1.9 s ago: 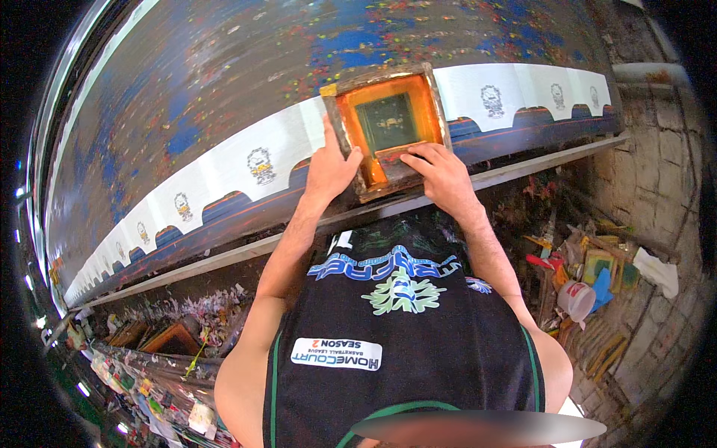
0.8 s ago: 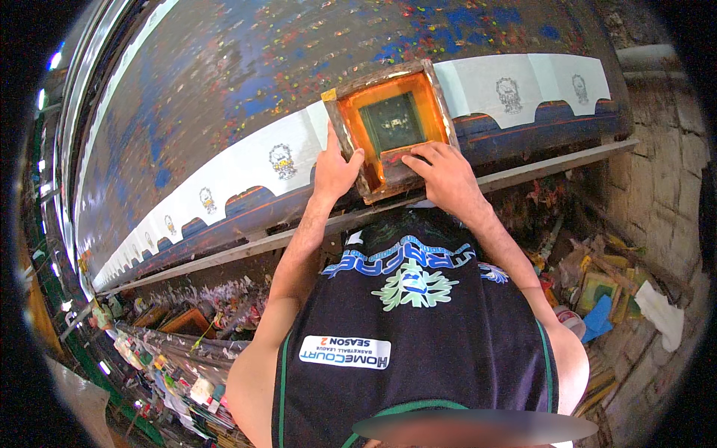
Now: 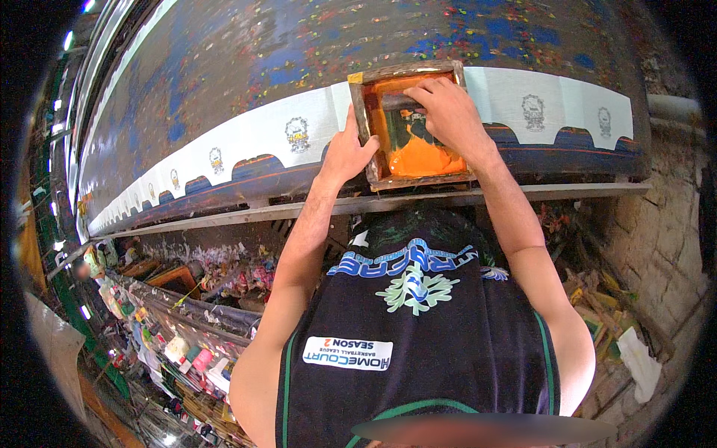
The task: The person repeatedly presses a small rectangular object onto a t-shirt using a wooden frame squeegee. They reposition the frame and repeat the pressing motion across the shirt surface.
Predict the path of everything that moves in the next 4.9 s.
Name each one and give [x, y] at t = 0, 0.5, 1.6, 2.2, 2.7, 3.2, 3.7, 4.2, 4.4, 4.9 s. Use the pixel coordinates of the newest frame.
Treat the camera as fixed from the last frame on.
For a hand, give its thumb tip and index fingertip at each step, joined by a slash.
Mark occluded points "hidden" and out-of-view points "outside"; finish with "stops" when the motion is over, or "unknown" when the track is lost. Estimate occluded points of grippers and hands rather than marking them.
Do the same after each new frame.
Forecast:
wooden silkscreen frame with orange ink: [411, 124] [416, 123] [415, 122] [512, 118] [506, 120] [505, 121] [511, 121] [514, 122] [519, 123] [524, 119]
small rectangular squeegee: [406, 99] [418, 160] [433, 157] [528, 154] [533, 157] [515, 108] [527, 114] [528, 152] stops
left hand: [375, 140]/[347, 103] [380, 139]/[352, 101] [384, 139]/[352, 100] [478, 132]/[448, 89] [476, 131]/[448, 88] [474, 131]/[450, 90] [480, 131]/[448, 92] [485, 131]/[454, 92] [486, 133]/[456, 94] [489, 133]/[459, 88]
right hand: [429, 108]/[410, 92] [441, 169]/[420, 158] [457, 172]/[436, 150] [543, 168]/[533, 149] [549, 167]/[536, 151] [532, 118]/[518, 104] [544, 123]/[530, 109] [548, 163]/[531, 145] [548, 168]/[532, 149] [551, 170]/[539, 151]

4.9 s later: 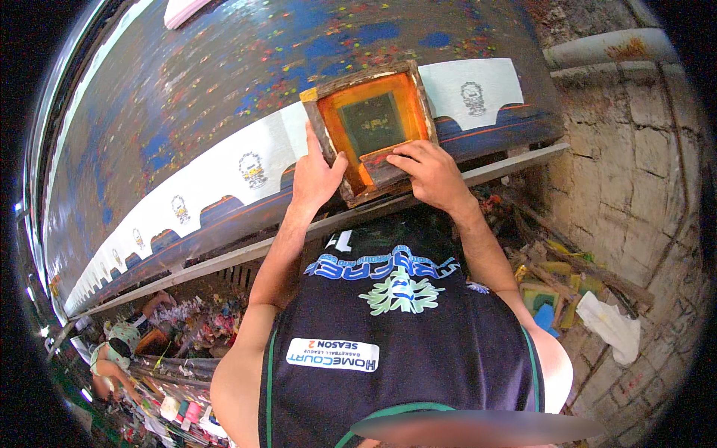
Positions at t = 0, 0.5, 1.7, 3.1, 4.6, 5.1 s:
wooden silkscreen frame with orange ink: [373, 130] [454, 105] [449, 113] [454, 110] [520, 149] [506, 120]
small rectangular squeegee: [388, 164] [472, 135] [453, 84] [473, 135] [550, 147] [536, 108]
left hand: [341, 156]/[302, 122] [421, 128]/[385, 92] [422, 130]/[388, 98] [423, 130]/[388, 98] [525, 191]/[495, 213] [528, 158]/[507, 187]
right hand: [416, 173]/[394, 158] [489, 146]/[476, 131] [472, 88]/[454, 76] [490, 139]/[485, 123] [553, 140]/[548, 132] [532, 94]/[527, 92]

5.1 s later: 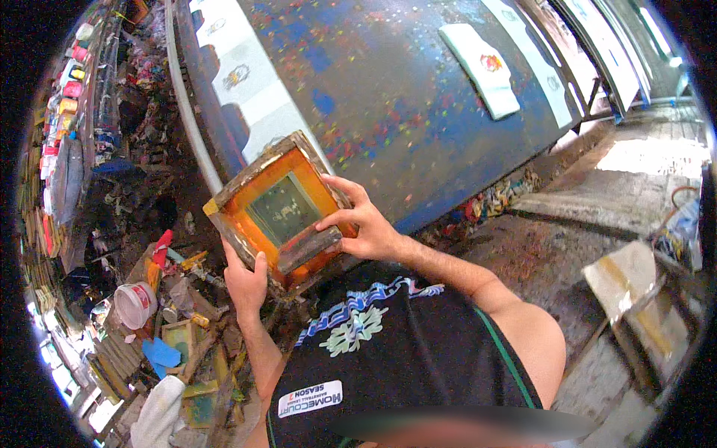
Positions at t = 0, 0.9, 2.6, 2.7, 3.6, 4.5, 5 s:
wooden silkscreen frame with orange ink: [285, 213] [377, 148] [599, 116] [600, 115] [574, 68] [568, 118] [535, 97]
small rectangular squeegee: [309, 246] [401, 183] [603, 129] [604, 127] [583, 77] [577, 108] [548, 83]
left hand: [261, 254]/[224, 233] [336, 186]/[304, 154] [585, 107]/[577, 83] [586, 106]/[578, 81] [574, 84]/[555, 74] [578, 140]/[575, 155] [541, 119]/[535, 140]
right hand: [331, 243]/[321, 228] [423, 187]/[418, 167] [605, 139]/[610, 130] [607, 137]/[611, 127] [587, 80]/[583, 69] [570, 99]/[571, 98] [545, 76]/[543, 75]

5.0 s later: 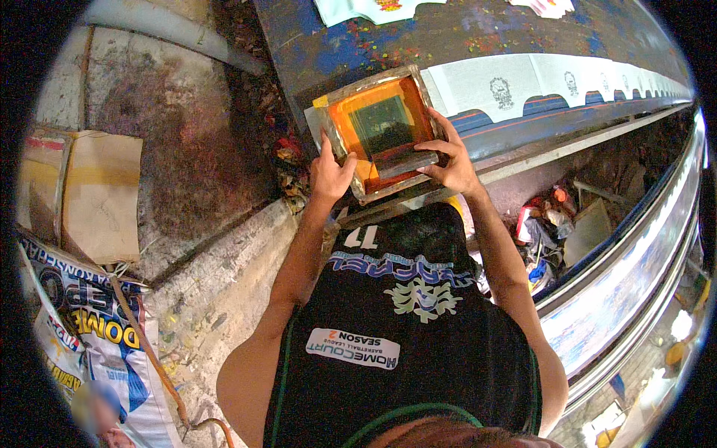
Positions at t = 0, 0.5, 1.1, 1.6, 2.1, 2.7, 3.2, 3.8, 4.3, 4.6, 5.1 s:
wooden silkscreen frame with orange ink: [380, 132] [380, 133] [382, 134] [389, 133] [389, 135] [386, 132] [474, 106] [485, 104] stops
small rectangular squeegee: [406, 164] [405, 166] [391, 128] [399, 164] [383, 116] [403, 165] [491, 137] [504, 135] [507, 133] [500, 108] [510, 132]
left hand: [352, 154]/[318, 127] [354, 155]/[321, 131] [356, 155]/[324, 133] [361, 153]/[329, 131] [363, 154]/[328, 132] [356, 157]/[319, 131] [445, 125]/[411, 93] [457, 122]/[419, 99] [463, 122]/[428, 98] [461, 124]/[424, 98] [465, 120]/[430, 93]
right hand: [420, 169]/[415, 146] [430, 174]/[416, 153] [409, 129]/[389, 114] [417, 165]/[395, 154] [409, 121]/[388, 106] [423, 174]/[404, 156] [505, 154]/[494, 130] [516, 149]/[505, 126] [520, 150]/[509, 127] [515, 111]/[500, 96] [521, 137]/[508, 121]

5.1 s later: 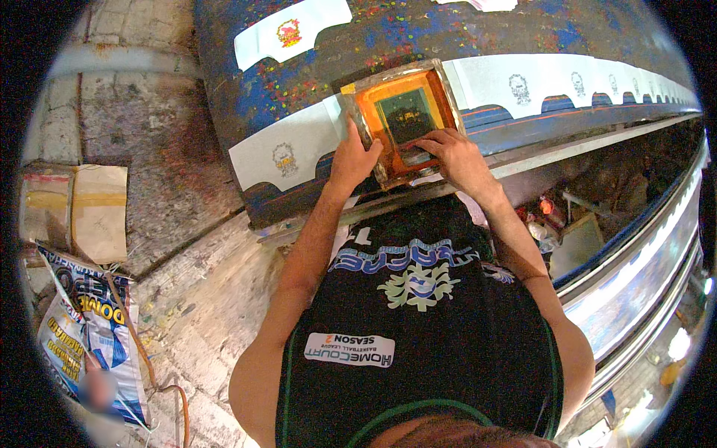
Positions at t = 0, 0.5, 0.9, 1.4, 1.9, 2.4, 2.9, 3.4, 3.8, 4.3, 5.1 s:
wooden silkscreen frame with orange ink: [404, 121] [405, 121] [407, 123] [450, 105] [505, 97] [492, 99] [495, 98] [506, 101] [508, 101] [527, 93] [561, 89]
small rectangular squeegee: [422, 152] [408, 110] [424, 152] [464, 139] [520, 126] [517, 118] [514, 110] [511, 79] [524, 125] [541, 122] [579, 117]
left hand: [379, 141]/[344, 116] [383, 141]/[346, 115] [381, 142]/[346, 112] [421, 127]/[381, 93] [476, 115]/[444, 84] [472, 115]/[440, 82] [479, 115]/[445, 83] [485, 113]/[449, 81] [488, 114]/[452, 81] [502, 112]/[468, 74] [537, 103]/[513, 70]
right hand: [438, 157]/[418, 141] [425, 117]/[408, 101] [438, 174]/[424, 144] [485, 156]/[468, 132] [534, 144]/[524, 123] [529, 130]/[520, 114] [523, 116]/[514, 105] [531, 83]/[513, 69] [544, 135]/[528, 120] [556, 135]/[546, 117] [585, 127]/[580, 114]

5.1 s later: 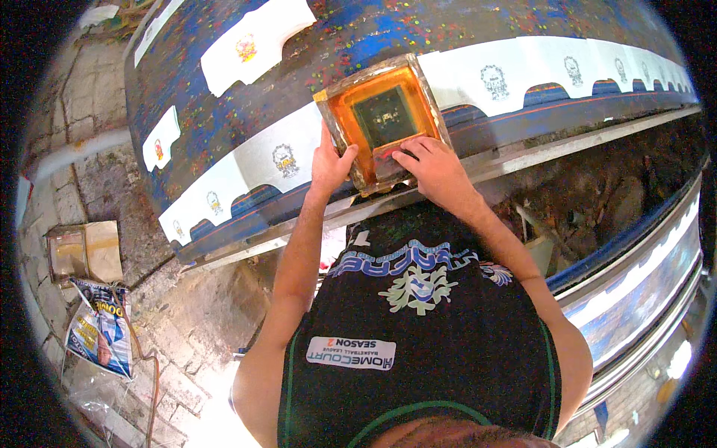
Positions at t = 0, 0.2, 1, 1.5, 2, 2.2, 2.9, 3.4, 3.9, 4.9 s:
wooden silkscreen frame with orange ink: [383, 121] [381, 122] [387, 123] [393, 125] [389, 122] [419, 109] [480, 92] [470, 97] [478, 97] [486, 92]
small rectangular squeegee: [399, 158] [393, 148] [395, 140] [396, 132] [404, 153] [433, 140] [500, 123] [481, 75] [503, 127] [503, 121]
left hand: [353, 147]/[322, 116] [352, 147]/[321, 116] [360, 146]/[327, 119] [367, 145]/[332, 116] [365, 146]/[325, 117] [390, 135]/[349, 100] [448, 117]/[411, 81] [446, 119]/[410, 82] [452, 117]/[415, 83] [456, 114]/[416, 80]
right hand: [415, 169]/[399, 155] [410, 156]/[396, 144] [420, 143]/[396, 132] [422, 134]/[399, 123] [431, 163]/[405, 146] [459, 154]/[436, 135] [516, 140]/[501, 120] [498, 83]/[482, 67] [521, 133]/[503, 119] [523, 128]/[506, 112]

